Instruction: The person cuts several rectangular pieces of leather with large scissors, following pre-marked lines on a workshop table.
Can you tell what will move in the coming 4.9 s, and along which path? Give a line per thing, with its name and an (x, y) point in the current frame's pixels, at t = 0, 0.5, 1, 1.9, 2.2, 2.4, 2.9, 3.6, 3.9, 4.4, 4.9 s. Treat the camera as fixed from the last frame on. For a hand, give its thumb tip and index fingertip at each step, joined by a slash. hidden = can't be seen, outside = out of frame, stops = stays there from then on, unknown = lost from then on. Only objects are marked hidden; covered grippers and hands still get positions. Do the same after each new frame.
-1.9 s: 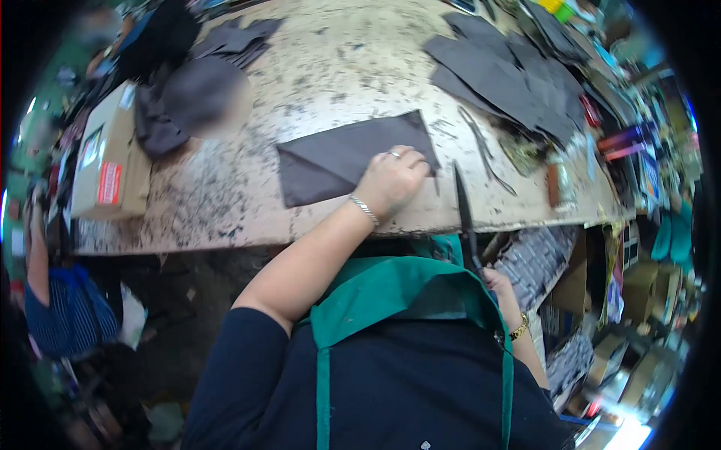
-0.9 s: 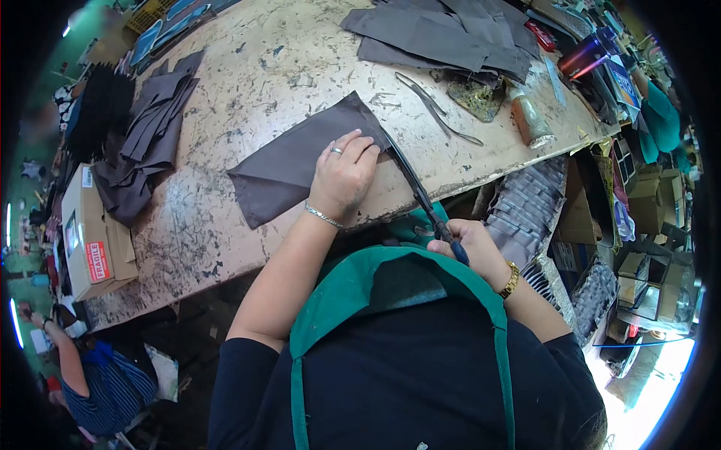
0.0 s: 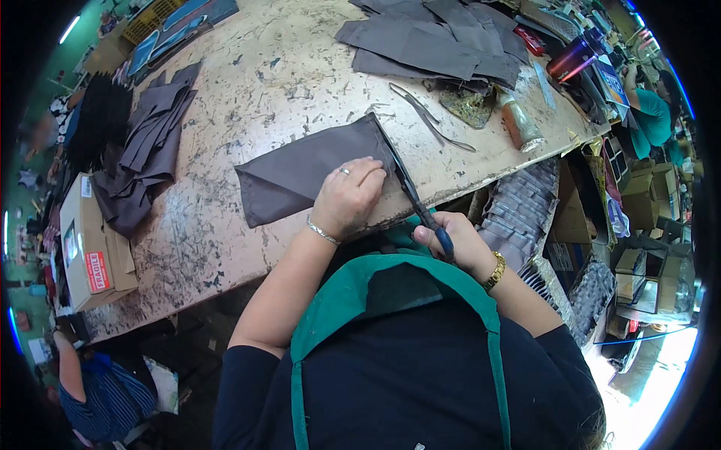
large scissors with blue handles: (411, 191) (411, 188) (426, 150) (400, 135) stops
dark brown rectangular leather piece: (313, 169) (315, 170) (270, 144) (439, 53) stops
dark brown rectangular leather piece: hidden hidden hidden hidden (145, 113) (149, 108) (149, 162) (356, 207) (387, 202) (305, 189) (302, 197)
left hand: (378, 182)/(382, 171) (379, 184)/(382, 174) (244, 147)/(244, 137) (144, 134)/(136, 130) (173, 101)/(159, 96) (163, 95)/(161, 95) (158, 158)/(145, 151) (295, 227)/(287, 197) (366, 218)/(359, 181) (270, 198)/(267, 189) (271, 203)/(270, 195)
right hand: (411, 231)/(427, 244) (404, 224)/(422, 237) (437, 199)/(459, 183) (459, 85)/(466, 58) (370, 210)/(378, 163) (372, 213)/(380, 166) (367, 221)/(374, 154) (388, 156)/(386, 158) (399, 149)/(395, 153) (559, 20)/(592, 38) unknown

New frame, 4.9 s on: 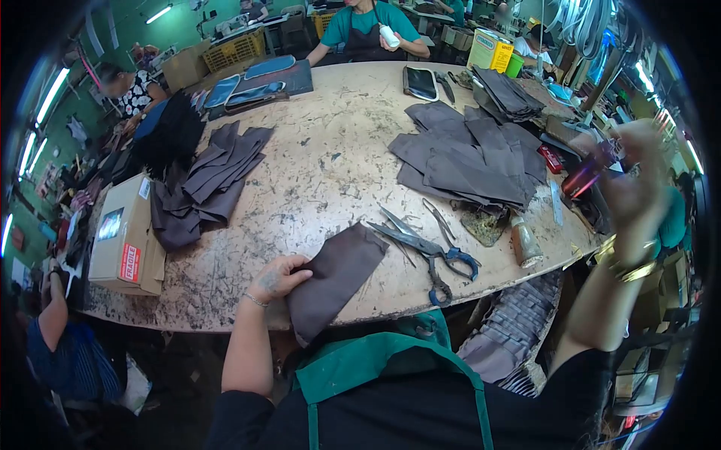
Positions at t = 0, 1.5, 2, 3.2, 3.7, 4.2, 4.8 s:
large scissors with blue handles: (426, 246) (425, 247) (430, 251) (410, 303) (411, 309) (407, 303) (409, 300)
dark brown rectangular leather piece: (336, 278) (310, 260) (304, 268) (322, 269) stops
left hand: (311, 275)/(310, 268) (343, 279)/(345, 260) (334, 280)/(341, 267) (375, 274)/(380, 257) stops
right hand: (573, 157)/(603, 141) (445, 291)/(451, 272) (440, 276)/(456, 277) (413, 340)/(424, 353) (414, 346)/(423, 358) (407, 338)/(418, 351) (414, 345)/(425, 350)

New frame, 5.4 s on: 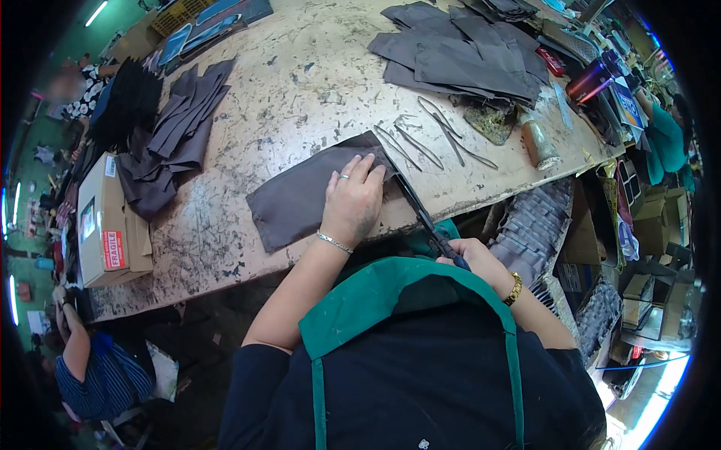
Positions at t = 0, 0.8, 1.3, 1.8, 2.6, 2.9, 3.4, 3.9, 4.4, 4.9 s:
large scissors with blue handles: (421, 214) (417, 208) (419, 209) (416, 202) (455, 131) (446, 123) stops
dark brown rectangular leather piece: (318, 190) (321, 195) (329, 208) (328, 210) (341, 202) (337, 209) (448, 64) stops
dark brown rectangular leather piece: hidden hidden hidden hidden hidden hidden hidden hidden (162, 161) (168, 139)
pile of dark brown leather pieces: (172, 134) (172, 134) (172, 134) (172, 134) (172, 134) (172, 134) (172, 134) (172, 133) (178, 174) (186, 177)
left hand: (378, 185)/(381, 169) (384, 187)/(384, 176) (392, 196)/(391, 189) (388, 197)/(387, 190) (397, 223)/(396, 195) (387, 216)/(387, 202) (185, 148)/(163, 141) (212, 116)/(191, 104) (201, 203)/(191, 186) (170, 135)/(172, 130)
right hand: (430, 263)/(442, 269) (424, 259)/(442, 266) (422, 253)/(440, 264) (422, 254)/(442, 262) (457, 164)/(478, 150) (413, 164)/(419, 134) (482, 71)/(497, 52) (371, 230)/(349, 200) (375, 252)/(346, 204) (375, 252)/(345, 201)

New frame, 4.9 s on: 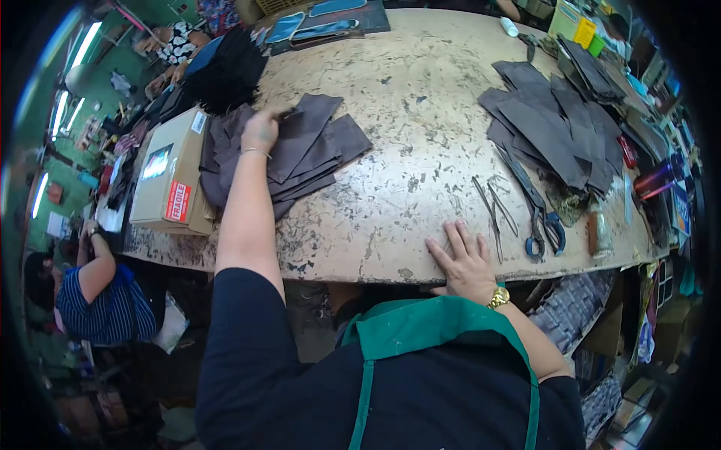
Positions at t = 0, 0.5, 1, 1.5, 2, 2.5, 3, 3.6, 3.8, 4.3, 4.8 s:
large scissors with blue handles: (533, 199) (533, 199) (533, 199) (533, 199) (533, 199) (536, 201) (534, 210) (519, 282) (503, 298) (495, 286) (493, 279)
dark brown rectangular leather piece: (268, 118) (394, 188) (449, 234) (517, 277) (494, 255) (429, 235) (405, 233) stops
left hand: (272, 115)/(275, 112) (395, 154)/(393, 146) (374, 252)/(378, 225) (415, 291)/(411, 255) (410, 284)/(421, 253) (412, 258)/(402, 226) (448, 253)/(453, 239) (457, 241)/(463, 231) (462, 240)/(469, 230) (459, 247)/(468, 237) (462, 248)/(468, 236)
right hand: (437, 292)/(429, 240) (454, 220)/(474, 159) (487, 203)/(490, 199) (546, 257)/(552, 248) (560, 229)/(567, 224) (539, 248)/(552, 238) (541, 238)/(541, 235) (519, 335)/(514, 329) (504, 344)/(506, 345) (489, 321)/(497, 329) (490, 325)/(497, 329)

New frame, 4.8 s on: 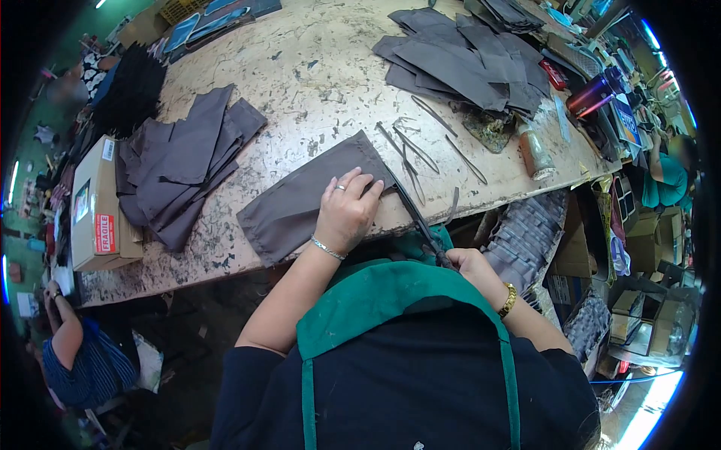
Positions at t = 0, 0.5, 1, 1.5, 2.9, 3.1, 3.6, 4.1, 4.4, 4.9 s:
large scissors with blue handles: (421, 224) (422, 223) (422, 225) (420, 224) (417, 212) (420, 204) (443, 134) (450, 132) stops
dark brown rectangular leather piece: (312, 197) (313, 199) (312, 197) (317, 199) (327, 210) (325, 212) (322, 212) (336, 177) (340, 175) (306, 189)
left hand: (377, 199)/(380, 184) (375, 202)/(382, 187) (376, 199)/(381, 186) (378, 205)/(385, 191) (387, 229)/(397, 213) (388, 229)/(394, 214) (324, 190)/(311, 174) (292, 148)/(280, 130) (329, 201)/(320, 190) (315, 205)/(322, 184)
right hand: (431, 272)/(442, 275) (428, 267)/(438, 271) (431, 273)/(443, 276) (426, 268)/(442, 273) (418, 252)/(427, 261) (425, 240)/(444, 245) (459, 171)/(469, 155) (340, 204)/(337, 185) (332, 259)/(327, 244) (460, 169)/(467, 156)

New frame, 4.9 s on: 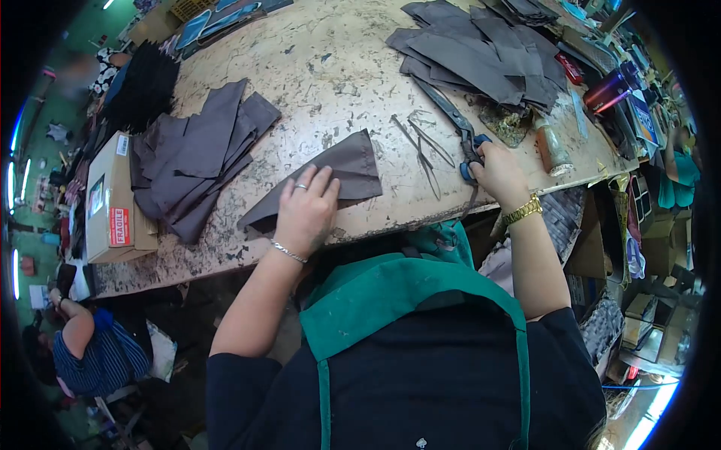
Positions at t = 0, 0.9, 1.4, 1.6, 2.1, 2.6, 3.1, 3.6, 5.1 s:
large scissors with blue handles: (464, 128) (450, 224) (440, 224) (440, 224) (441, 224) (436, 215) (433, 208) (435, 207) (439, 123)
dark brown rectangular leather piece: (320, 182) (318, 189) (334, 196) (334, 196) (338, 197) (340, 198) (343, 203) (346, 206) (319, 212)
left hand: (329, 199)/(335, 177) (363, 191)/(369, 177) (380, 208)/(390, 193) (382, 208)/(389, 193) (383, 212)/(393, 198) (385, 215)/(396, 200) (390, 225)/(403, 212) (390, 228)/(402, 215) (341, 224)/(356, 203)
right hand: (476, 164)/(483, 150) (464, 272)/(470, 268) (455, 278)/(463, 276) (454, 278)/(461, 277) (452, 274)/(463, 276) (448, 269)/(461, 273) (439, 261)/(457, 267) (443, 255)/(457, 260) (424, 210)/(416, 135)

